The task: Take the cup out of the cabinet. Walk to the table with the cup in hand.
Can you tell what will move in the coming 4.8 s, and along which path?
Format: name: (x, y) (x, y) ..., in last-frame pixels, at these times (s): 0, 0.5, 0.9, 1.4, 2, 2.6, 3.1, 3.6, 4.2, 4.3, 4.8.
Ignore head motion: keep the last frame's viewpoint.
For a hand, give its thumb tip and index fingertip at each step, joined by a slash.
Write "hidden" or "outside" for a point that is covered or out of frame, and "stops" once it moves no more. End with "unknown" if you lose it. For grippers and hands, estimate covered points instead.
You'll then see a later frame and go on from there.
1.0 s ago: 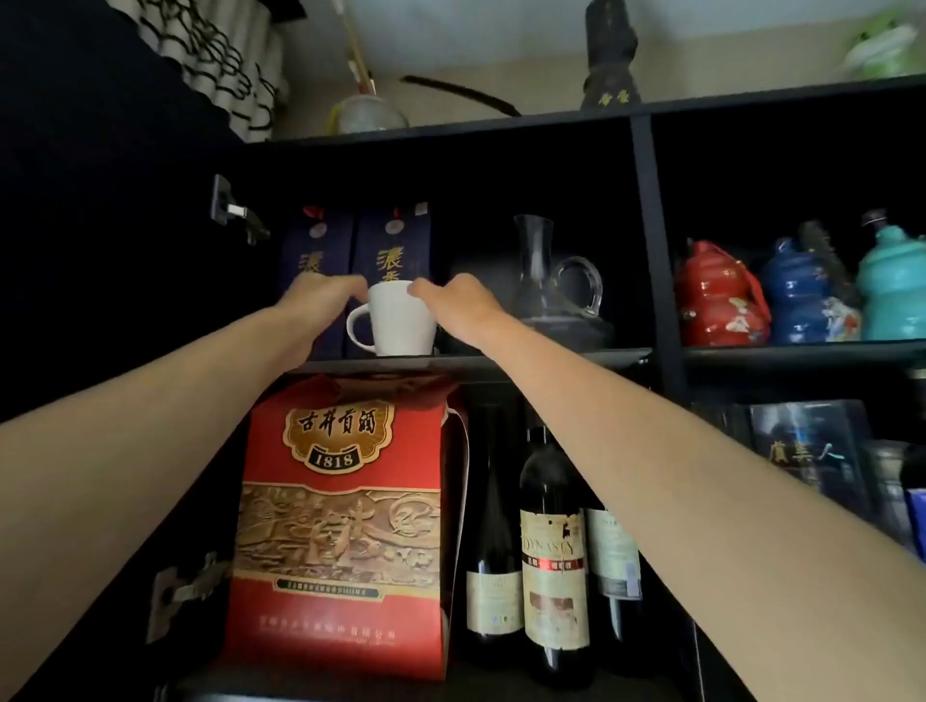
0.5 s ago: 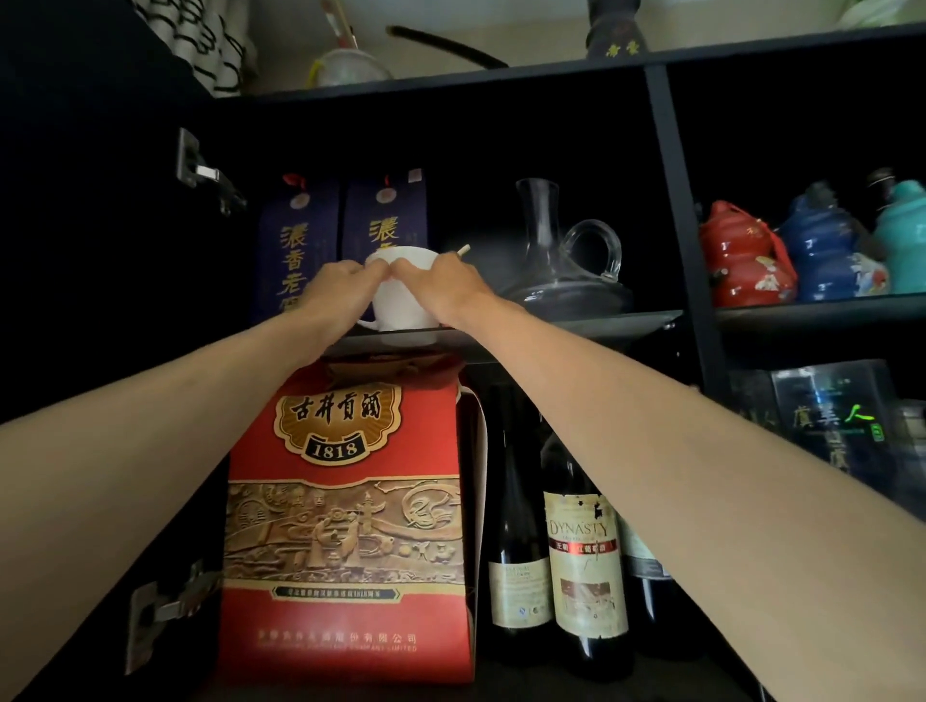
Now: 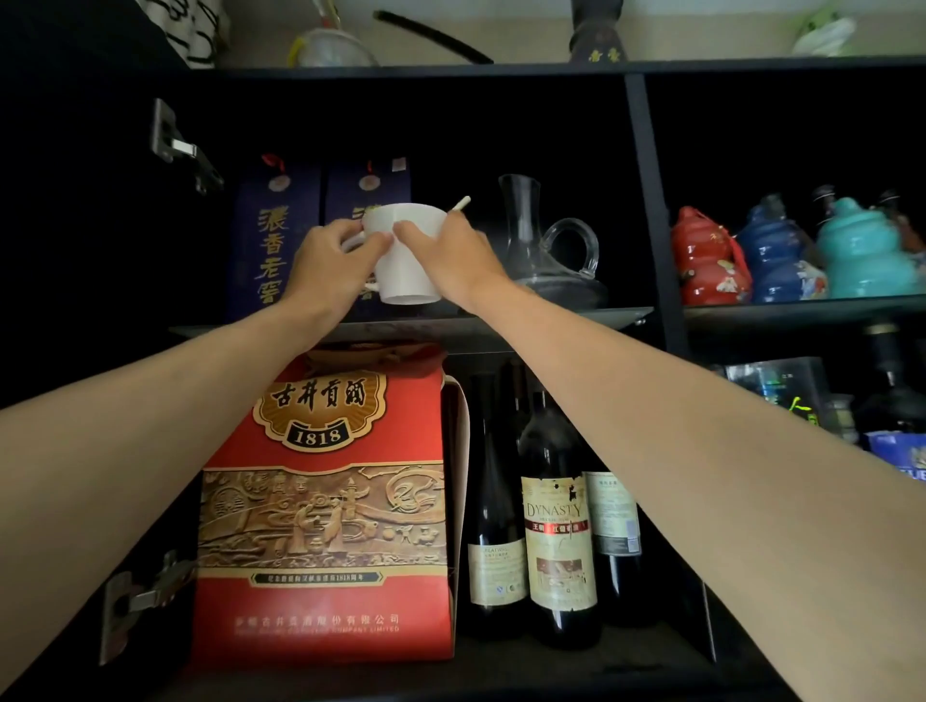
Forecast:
white mug with a spoon: (405, 253) (598, 251) outside hidden hidden hidden hidden hidden hidden hidden hidden
left hand: (384, 229)/(374, 228) (585, 225)/(545, 229) outside unknown
right hand: (395, 219)/(434, 228) (588, 215)/(618, 219) outside unknown

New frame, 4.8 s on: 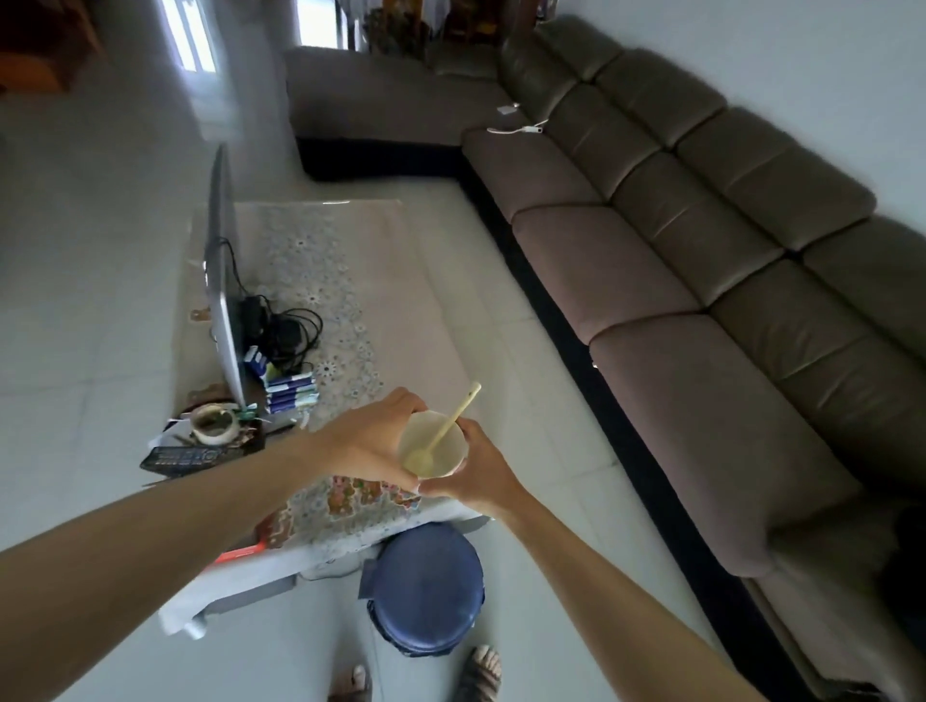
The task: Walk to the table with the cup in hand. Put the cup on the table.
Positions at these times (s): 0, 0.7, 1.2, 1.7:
white mug with a spoon: (431, 447) (412, 439) (404, 450) (402, 454)
left hand: (420, 490)/(428, 415) (412, 472)/(399, 416) (407, 480)/(392, 434) (400, 480)/(390, 441)
right hand: (417, 494)/(443, 428) (412, 470)/(416, 424) (407, 476)/(408, 436) (404, 477)/(405, 442)

